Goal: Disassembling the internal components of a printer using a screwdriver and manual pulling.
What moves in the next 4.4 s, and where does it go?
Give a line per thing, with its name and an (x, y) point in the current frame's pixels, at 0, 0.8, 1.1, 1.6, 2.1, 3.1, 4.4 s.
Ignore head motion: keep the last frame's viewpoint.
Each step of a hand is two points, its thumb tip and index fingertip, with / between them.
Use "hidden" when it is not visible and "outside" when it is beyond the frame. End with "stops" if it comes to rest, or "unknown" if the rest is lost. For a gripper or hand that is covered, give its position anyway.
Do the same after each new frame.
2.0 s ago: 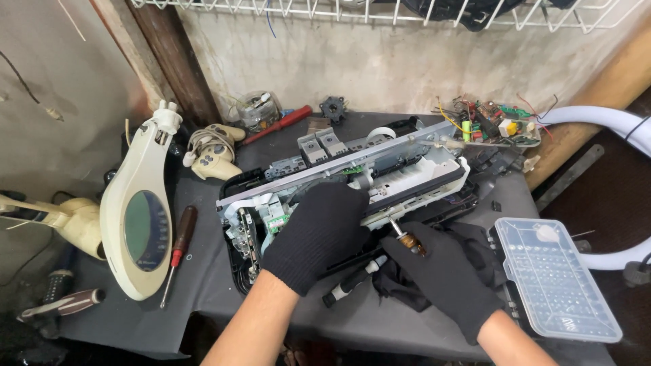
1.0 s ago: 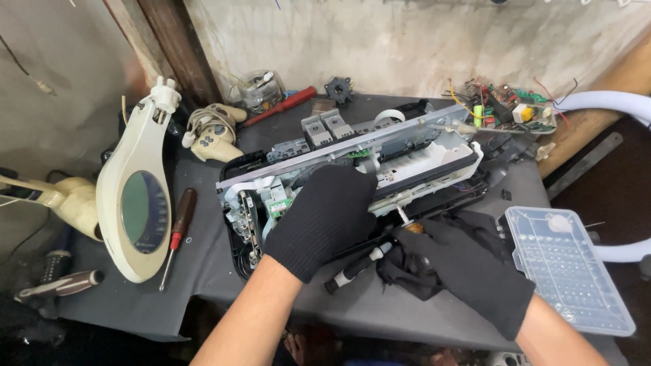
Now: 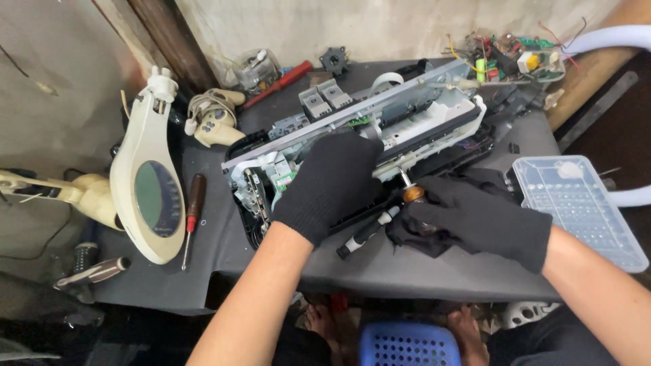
stubby amber-handled screwdriver: (412, 193) (435, 195) (436, 196) (426, 193) (422, 189) (422, 202) (423, 193)
left hand: (373, 181)/(369, 162) (383, 179)/(372, 163) (387, 170)/(373, 165) (369, 171)/(375, 171) (368, 179)/(361, 173) stops
right hand: (411, 210)/(414, 210) (421, 206)/(431, 196) (421, 205)/(421, 190) (413, 197)/(414, 189) (405, 194)/(409, 203) (423, 203)/(415, 196) (408, 203)/(407, 193)

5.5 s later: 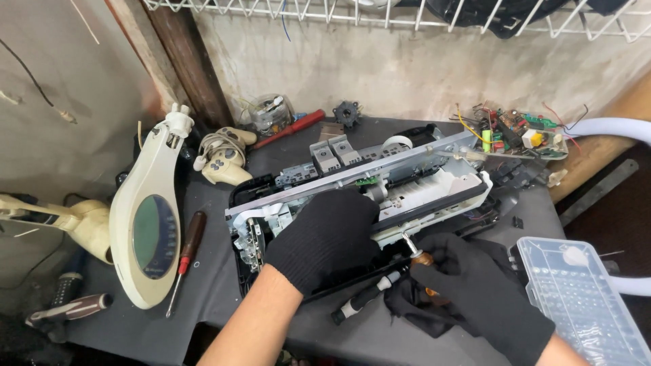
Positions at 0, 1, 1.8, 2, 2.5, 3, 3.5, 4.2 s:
stubby amber-handled screwdriver: (422, 260) (420, 257) (426, 261) (428, 259) (419, 261) (421, 272) (419, 284) (426, 293)
small flat white T-shaped bracket: (410, 229) (410, 229) (410, 229) (410, 229) (410, 229) (407, 239) (409, 248) (403, 253)
left hand: (371, 247)/(360, 234) (367, 246)/(359, 238) (373, 247)/(363, 233) (373, 247)/(364, 233) (368, 245)/(360, 239) (366, 244)/(364, 233) (357, 239)/(368, 230) (358, 252)/(386, 199)
right hand: (415, 267)/(417, 252) (431, 250)/(427, 251) (406, 265)/(421, 278) (411, 259)/(419, 265) (410, 265)/(415, 255) (409, 279)/(418, 266) (406, 293)/(414, 283) (419, 259)/(413, 251)

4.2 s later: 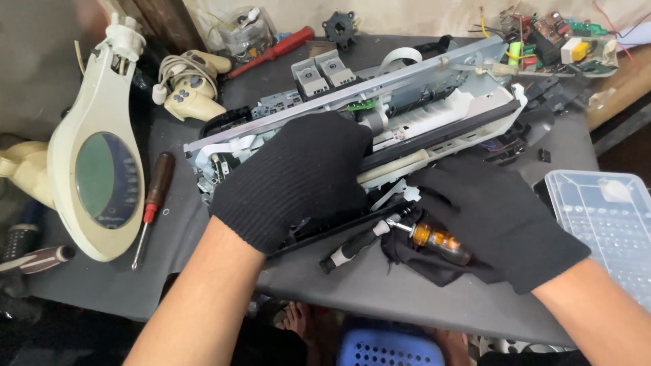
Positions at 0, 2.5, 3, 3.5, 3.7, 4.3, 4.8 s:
stubby amber-handled screwdriver: (431, 238) (431, 238) (461, 224) (447, 238) (449, 233) (462, 216) (464, 226)
small flat white T-shaped bracket: (405, 192) (462, 196) (450, 205) (438, 214) stops
right hand: (423, 199)/(417, 190) (421, 266)/(424, 235) (442, 246)/(448, 236) (438, 249)/(449, 231) (445, 239)/(452, 227) (460, 215)/(460, 218) (456, 228)/(459, 222)

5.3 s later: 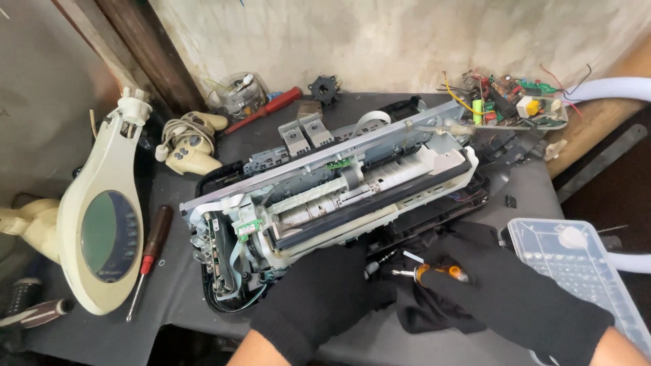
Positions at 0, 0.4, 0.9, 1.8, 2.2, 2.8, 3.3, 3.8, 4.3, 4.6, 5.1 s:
stubby amber-handled screwdriver: (431, 272) (431, 281) (429, 276) (431, 280) (429, 278) (432, 295) hidden hidden hidden hidden (427, 287)
left hand: (392, 291)/(370, 256) (396, 280)/(362, 269) (395, 285)/(375, 258) (411, 281)/(378, 264) (403, 282)/(381, 261) (416, 267)/(401, 270) (400, 268)/(401, 271) (396, 269)/(397, 271) (395, 263)/(394, 279) (394, 264)/(395, 264) (392, 254)/(400, 257)
right hand: (426, 272)/(432, 274) (425, 284)/(420, 272) (426, 284)/(425, 280) (427, 284)/(426, 281) (427, 276)/(426, 277) (431, 290)/(415, 261) (402, 275)/(386, 254) (387, 249)/(386, 261) (384, 245)/(386, 261) (383, 246)/(387, 263) (403, 251)/(403, 247)

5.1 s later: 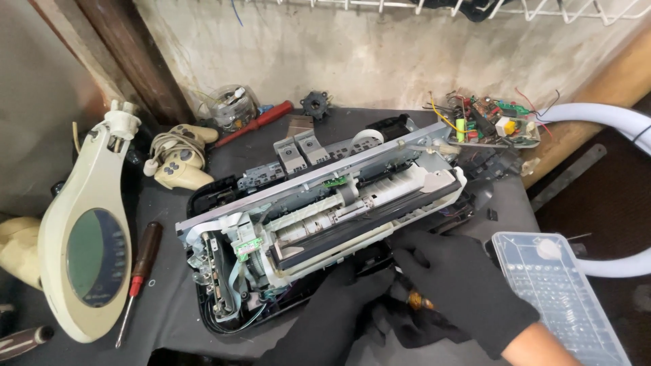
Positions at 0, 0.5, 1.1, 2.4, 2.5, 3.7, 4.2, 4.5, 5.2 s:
stubby amber-handled screwdriver: (416, 301) (416, 301) (416, 301) (441, 262) (448, 247) (458, 230) (467, 224) (462, 227) (458, 229)
left hand: (395, 271)/(401, 273) (409, 295)/(412, 258) (407, 306)/(413, 293) (402, 290)/(406, 259) (411, 292)/(424, 251) (354, 247)/(359, 229) (358, 250)/(355, 241) (362, 251)/(357, 237) (370, 256)/(359, 239)
right hand: (402, 266)/(401, 262) (488, 229)/(495, 237) (481, 226)/(492, 237) (447, 282)/(432, 265) (449, 261)/(438, 237) (449, 236)/(446, 224) (458, 230)/(456, 229) (456, 230)/(450, 227) (443, 230)/(444, 250)

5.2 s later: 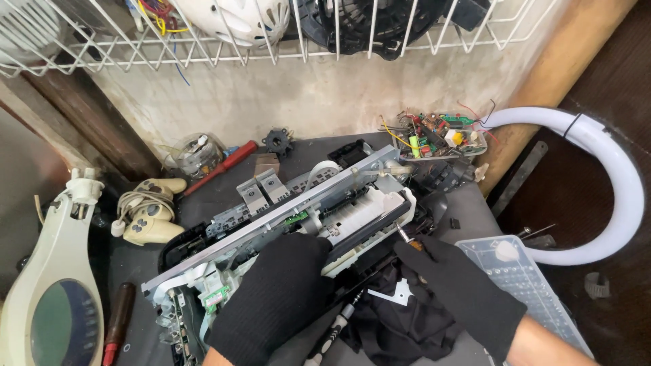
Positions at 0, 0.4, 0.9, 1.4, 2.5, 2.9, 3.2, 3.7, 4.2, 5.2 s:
left hand: (334, 285)/(322, 270) (325, 283)/(319, 266) (325, 284)/(318, 266) (325, 283)/(318, 266) (324, 280)/(316, 268) (322, 280)/(314, 267) (324, 281)/(319, 260) (342, 277)/(346, 223) (349, 256)/(353, 243) (344, 256)/(349, 243)
right hand: (400, 249)/(405, 267) (396, 253)/(400, 234) (388, 262)/(400, 251) (390, 253)/(409, 269) (395, 257)/(411, 270) (404, 256)/(415, 266) (396, 253)/(412, 259) (392, 265)/(399, 277) (396, 255)/(407, 268) (405, 253)/(414, 263)

